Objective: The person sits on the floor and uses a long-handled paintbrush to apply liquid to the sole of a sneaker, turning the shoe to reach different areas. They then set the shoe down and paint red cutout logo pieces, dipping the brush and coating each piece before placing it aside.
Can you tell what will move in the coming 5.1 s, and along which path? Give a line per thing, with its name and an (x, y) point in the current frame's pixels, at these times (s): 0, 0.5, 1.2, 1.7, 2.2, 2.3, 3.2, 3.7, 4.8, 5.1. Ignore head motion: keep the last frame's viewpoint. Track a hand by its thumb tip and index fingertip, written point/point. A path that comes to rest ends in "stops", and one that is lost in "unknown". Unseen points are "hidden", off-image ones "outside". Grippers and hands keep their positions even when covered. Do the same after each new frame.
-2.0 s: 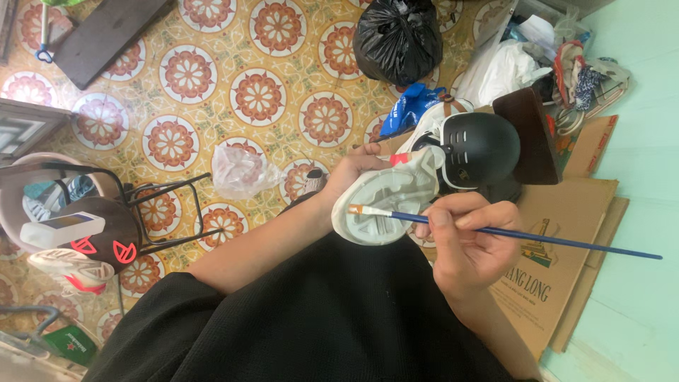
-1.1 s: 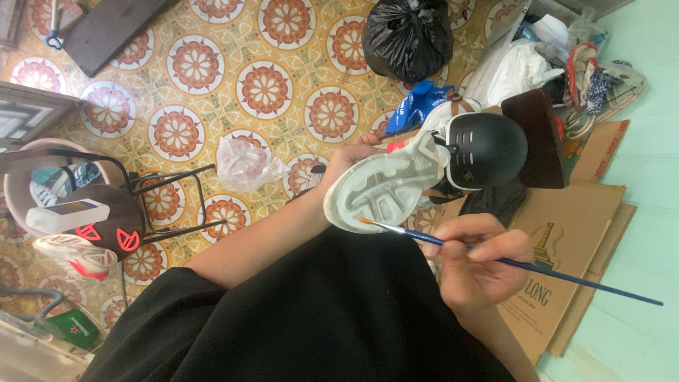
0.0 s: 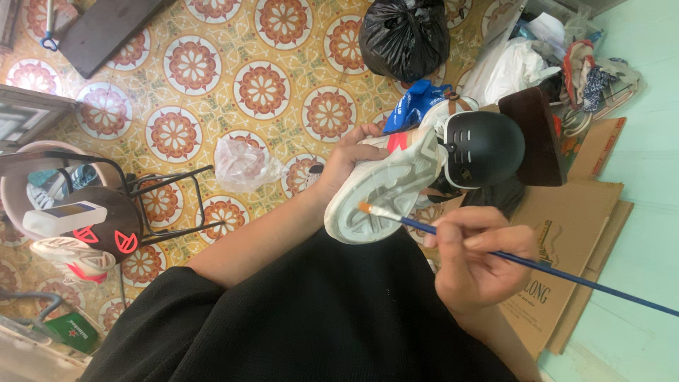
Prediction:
white sneaker with pink accents: (386, 187) (364, 188) (346, 187) (361, 187) (363, 185) (362, 186) (350, 183) (341, 181) (340, 190) (341, 191)
long blue paintbrush: (518, 259) (467, 264) (413, 301) (468, 305) (469, 285) (459, 282) (456, 308) (454, 287) (427, 246) (438, 248)
left hand: (382, 154)/(380, 133) (362, 160)/(360, 141) (339, 163)/(328, 147) (346, 164)/(336, 148) (350, 163)/(343, 145) (350, 163)/(343, 145) (334, 161)/(327, 146) (321, 160)/(315, 146) (330, 165)/(322, 148) (329, 169)/(321, 150)
right hand: (450, 222)/(482, 231) (411, 223)/(434, 236) (370, 263)/(397, 271) (409, 259)/(432, 270) (417, 248)/(437, 259) (410, 248)/(431, 259) (408, 257)/(424, 270) (405, 248)/(421, 261) (392, 242)/(411, 237) (398, 244)/(422, 238)

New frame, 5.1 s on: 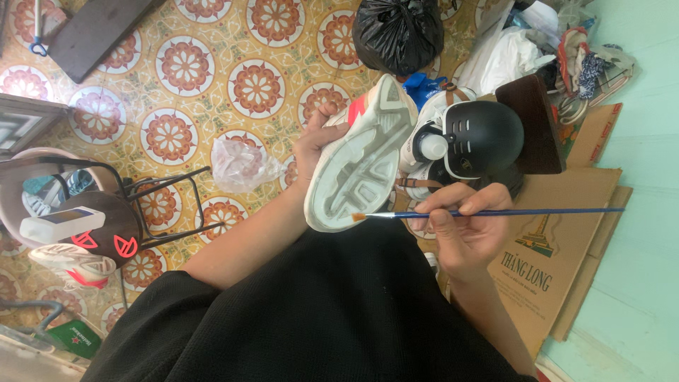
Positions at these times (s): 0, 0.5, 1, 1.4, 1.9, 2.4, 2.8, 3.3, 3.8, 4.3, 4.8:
white sneaker with pink accents: (359, 156) (356, 156) (353, 158) (350, 162) (325, 169) (328, 130) (331, 97) (322, 103) (379, 91) (420, 115) (458, 139)
long blue paintbrush: (488, 212) (487, 225) (498, 229) (498, 237) (532, 233) (497, 191) (487, 178) (533, 182) (566, 190) (622, 213) outside
left hand: (345, 129)/(335, 108) (344, 128)/(334, 105) (340, 128)/(329, 108) (337, 133)/(330, 113) (308, 134)/(306, 118) (310, 143)/(282, 83) (320, 142)/(237, 60) (296, 112)/(270, 78) (345, 95)/(349, 78) (381, 103)/(413, 93) (417, 129)/(467, 129)
right hand: (435, 210)/(467, 202) (432, 220)/(460, 212) (438, 218)/(465, 216) (432, 219)/(461, 220) (499, 209)/(518, 216) (462, 163)/(475, 170) (457, 156)/(466, 162) (498, 155)/(509, 163) (533, 155)/(550, 162) (603, 185)/(616, 194) outside

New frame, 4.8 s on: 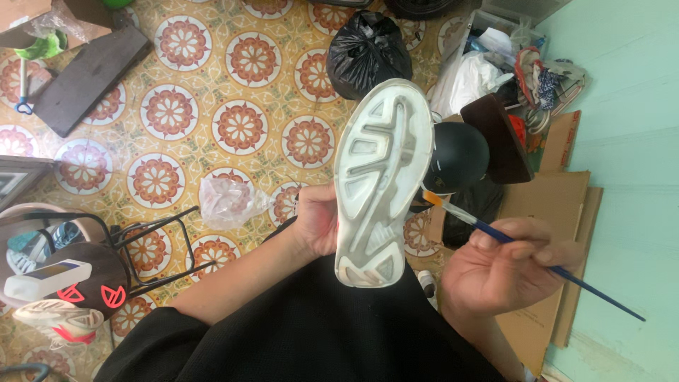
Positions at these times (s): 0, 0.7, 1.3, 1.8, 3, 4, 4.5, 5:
white sneaker with pink accents: (380, 183) (387, 188) (393, 190) (392, 191) (382, 187) (369, 180) (368, 180) (368, 175)
long blue paintbrush: (533, 256) (526, 274) (523, 272) (492, 281) (449, 290) (503, 286) (492, 298) (514, 293)
left hand: (347, 180)/(387, 173) (349, 181)/(390, 175) (352, 190)/(387, 165) (352, 187)/(389, 170) (341, 186)/(372, 166) (329, 190)/(348, 163) (330, 189)/(341, 167) (327, 187)/(339, 161)
right hand: (519, 241)/(544, 243) (492, 249)/(521, 254) (464, 220)/(499, 237) (438, 237)/(474, 248) (400, 259)/(436, 267) (446, 229)/(482, 245) (437, 256)/(478, 267) (443, 232)/(482, 244)

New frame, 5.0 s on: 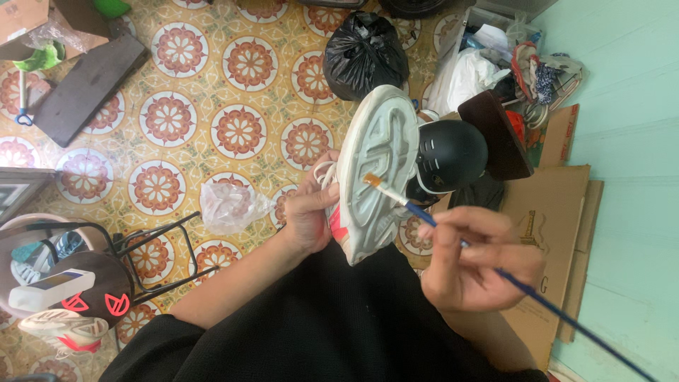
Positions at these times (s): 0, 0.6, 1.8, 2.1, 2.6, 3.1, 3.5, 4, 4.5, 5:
white sneaker with pink accents: (375, 175) (374, 175) (375, 182) (356, 169) (340, 180) (342, 176) (348, 187) (369, 190) (399, 202) (398, 204)
long blue paintbrush: (509, 278) (506, 269) (505, 259) (542, 242) (456, 200) (445, 193) (477, 201) (505, 217) (507, 283) (511, 293)
left hand: (337, 187)/(347, 163) (338, 188)/(346, 165) (337, 190)/(362, 160) (321, 173)/(347, 151) (323, 193)/(330, 170) (315, 188)/(321, 168) (312, 181)/(332, 173) (334, 175)/(364, 172) (361, 184)/(377, 186) (361, 186)/(379, 184)
right hand: (445, 226)/(480, 236) (452, 214)/(488, 232) (447, 213)/(478, 228) (502, 201)/(524, 214) (427, 182)/(434, 188) (416, 174)/(422, 179) (444, 178)/(457, 183) (473, 189)/(486, 193) (463, 245)/(487, 254) (457, 254)/(485, 262)

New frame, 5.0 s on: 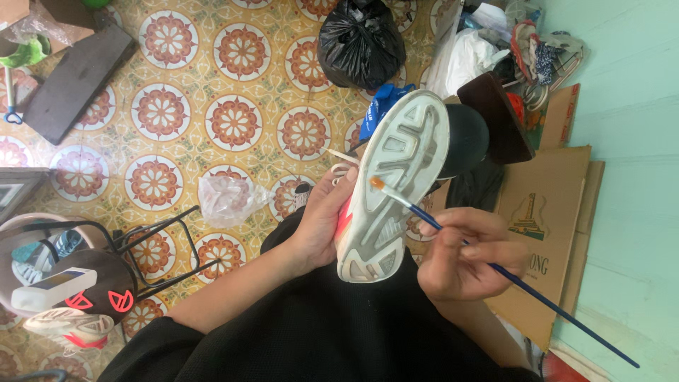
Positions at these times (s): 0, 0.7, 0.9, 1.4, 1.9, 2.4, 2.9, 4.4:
white sneaker with pink accents: (389, 187) (384, 179) (382, 178) (377, 179) (377, 180) (380, 184) (385, 187) (380, 183)
long blue paintbrush: (503, 272) (509, 286) (519, 281) (519, 262) (527, 263) (529, 262) (514, 251) (522, 288)
left hand: (350, 169)/(369, 166) (342, 168)/(357, 164) (342, 169)/(352, 163) (343, 175)/(344, 159) (341, 173)/(347, 160) (347, 174)/(356, 163) (346, 169)/(369, 169) (343, 163)/(377, 165)
right hand: (448, 233)/(476, 241) (443, 241)/(470, 247) (456, 228)/(486, 240) (461, 212)/(490, 228) (465, 209)/(495, 228) (468, 211)/(495, 229) (447, 216)/(477, 222) (464, 228)/(489, 246)

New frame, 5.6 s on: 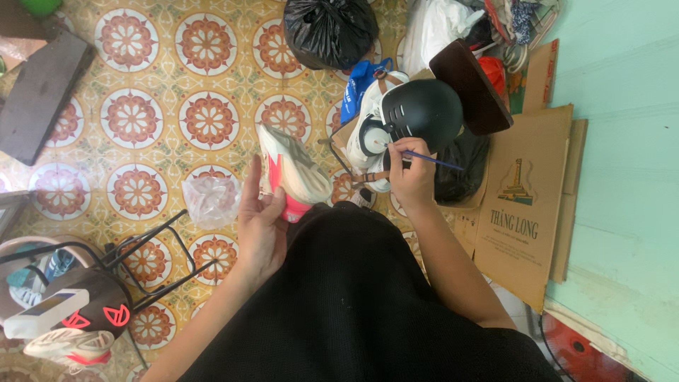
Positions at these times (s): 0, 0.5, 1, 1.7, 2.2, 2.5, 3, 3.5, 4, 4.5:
white sneaker with pink accents: (292, 173) (303, 177) (302, 171) (311, 177) (313, 183) (315, 181) (314, 177) (313, 174) (286, 154) (267, 139)
long blue paintbrush: (424, 158) (456, 161) (462, 199) (400, 247) (399, 237) (412, 246) (407, 279) (421, 285) (411, 235) (328, 272)
left hand: (279, 191)/(258, 159) (258, 184)/(282, 172) (262, 177)/(279, 164) (269, 178)/(283, 169) (273, 176)/(291, 171) (274, 178)/(287, 168) (271, 180)/(285, 169) (272, 180)/(285, 169) (231, 180)/(254, 159) (213, 170)/(235, 150)
right hand: (388, 143)/(397, 146) (418, 142)/(432, 144) (436, 186)/(454, 187) (360, 241)/(387, 234) (357, 230)/(381, 225) (364, 230)/(386, 232) (354, 264)/(382, 260) (365, 274)/(394, 268) (393, 209)/(393, 213) (321, 214)/(285, 197)

